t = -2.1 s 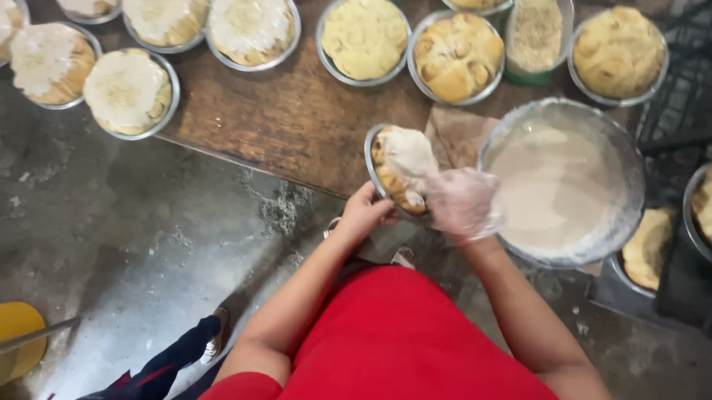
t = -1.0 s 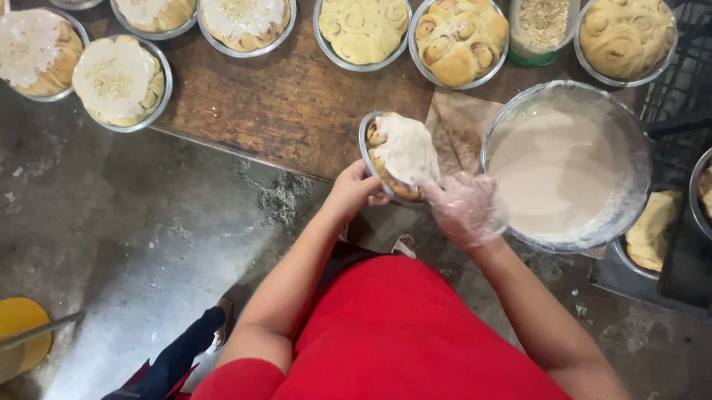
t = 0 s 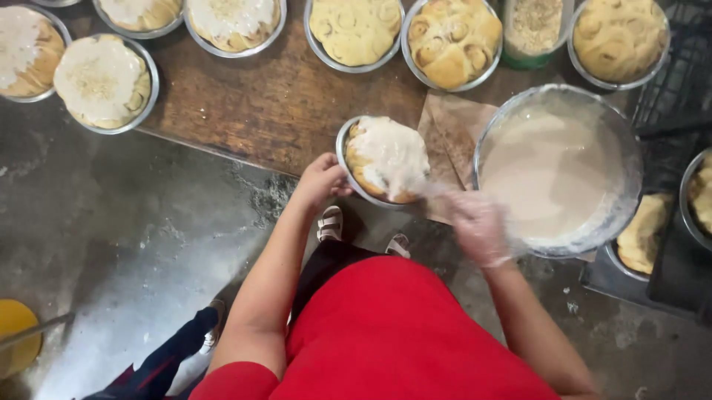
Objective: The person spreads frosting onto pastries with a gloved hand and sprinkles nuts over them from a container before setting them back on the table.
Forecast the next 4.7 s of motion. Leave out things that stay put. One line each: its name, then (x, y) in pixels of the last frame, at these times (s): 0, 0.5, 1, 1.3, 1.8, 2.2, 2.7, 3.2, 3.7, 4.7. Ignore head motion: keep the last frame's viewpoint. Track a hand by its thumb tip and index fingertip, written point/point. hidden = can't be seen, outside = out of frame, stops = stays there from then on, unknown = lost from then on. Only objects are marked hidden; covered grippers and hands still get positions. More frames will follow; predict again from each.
browned roll pastry in round metal pan: (384, 161) (379, 142) (340, 155) (308, 136) (316, 96) (294, 71) (383, 43) (345, 36) (269, 42) (220, 46)
metal spoon: (428, 190) (411, 162) (470, 58) (452, 37) stops
left hand: (342, 165)/(342, 158) (356, 182)/(355, 180) (324, 183)/(324, 185) (280, 174)/(287, 167) (274, 161)/(280, 146) (261, 149)/(260, 131) (337, 120)/(345, 102) (346, 99)/(353, 86) (299, 97)/(305, 85) (263, 109)/(266, 94)
right hand: (455, 203)/(441, 183) (444, 177)/(432, 157) (470, 93)/(478, 75) (511, 67)/(517, 63) (540, 39)/(555, 15) outside outside (377, 4)/outside (329, 30)/(321, 32) (265, 42)/(233, 17)

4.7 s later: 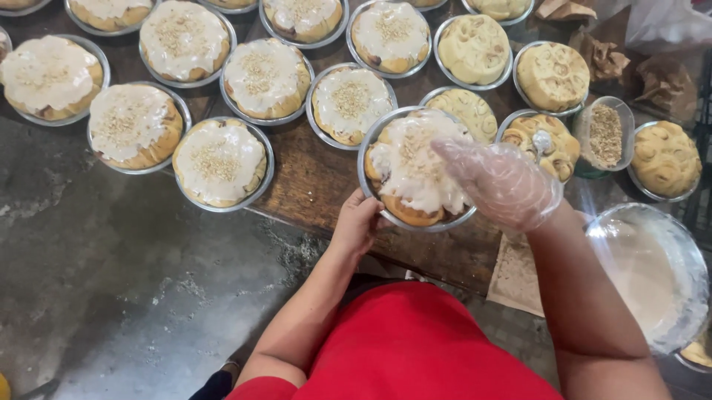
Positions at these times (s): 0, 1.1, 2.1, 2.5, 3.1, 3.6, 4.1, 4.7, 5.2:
browned roll pastry in round metal pan: (418, 169) (338, 173) (516, 227) stops
pale yellow roll pastry in round metal pan: (459, 113) (462, 132) (426, 216) (419, 238) (431, 230) (462, 269) (460, 232) (465, 271) (463, 250)
metal spoon: (542, 149) (542, 149) (536, 168) (627, 214) (570, 283) (539, 277) (529, 242) (542, 298) (563, 296)
left hand: (380, 203)/(385, 189) (296, 231)/(299, 227) (392, 241)/(392, 239) (381, 243)/(380, 242) (402, 257)/(405, 251) (445, 302)/(442, 292) (442, 256)/(437, 242) (433, 274)/(430, 267) (435, 239)/(431, 232)
right hand: (462, 172)/(439, 148) (470, 170)/(471, 161) (530, 193)/(542, 188) (615, 254)/(606, 254) (558, 293)/(548, 286) (532, 287)/(526, 281) (521, 246)/(521, 247) (528, 307)/(522, 299) (542, 303)/(535, 288)

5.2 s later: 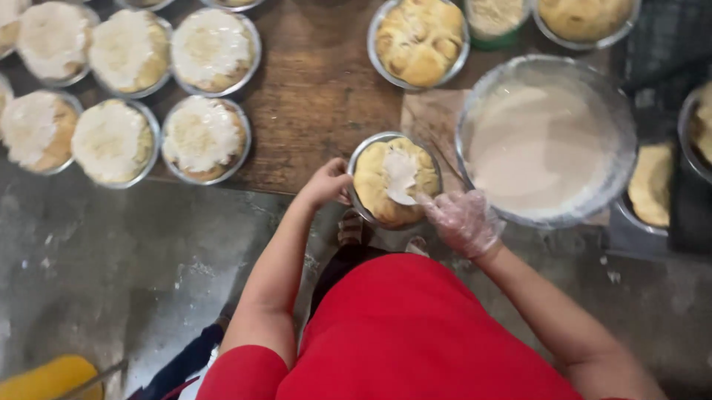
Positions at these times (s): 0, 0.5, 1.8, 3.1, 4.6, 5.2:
pale yellow roll pastry in round metal pan: (394, 180) (376, 177) (393, 172) (354, 178) (390, 167) (393, 179)
metal spoon: (413, 193) (462, 180) (472, 174) (438, 182) (406, 190) (476, 170)
left hand: (352, 178)/(352, 172) (354, 216)/(354, 207) (367, 208)/(366, 203) (344, 212)/(344, 201) (378, 190)/(380, 179) (354, 194)/(353, 187)
right hand: (438, 209)/(426, 196) (480, 190)/(473, 181) (486, 191)/(481, 181) (456, 193)/(453, 190) (434, 213)/(423, 198) (488, 189)/(484, 184)

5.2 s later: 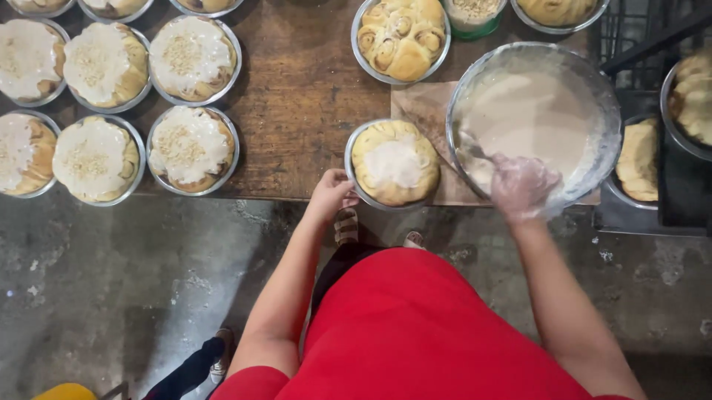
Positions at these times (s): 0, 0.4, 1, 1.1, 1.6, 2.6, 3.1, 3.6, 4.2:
metal spoon: (477, 151) (456, 154) (411, 163) (415, 176) (486, 159) (403, 167) (415, 191) (476, 144) (405, 164)
left hand: (353, 183)/(351, 175) (374, 192)/(372, 186) (385, 181)/(383, 169) (380, 178)/(378, 166) (347, 181)/(344, 172) (391, 187)/(391, 173) (369, 179)/(369, 166) (366, 197)/(366, 191) (377, 185)/(377, 173)
right hand: (491, 170)/(487, 165) (476, 170)/(471, 161) (436, 178)/(422, 171) (437, 187)/(423, 180) (500, 175)/(497, 173) (430, 179)/(422, 170) (449, 202)/(435, 191) (488, 161)/(482, 153) (428, 172)/(420, 167)

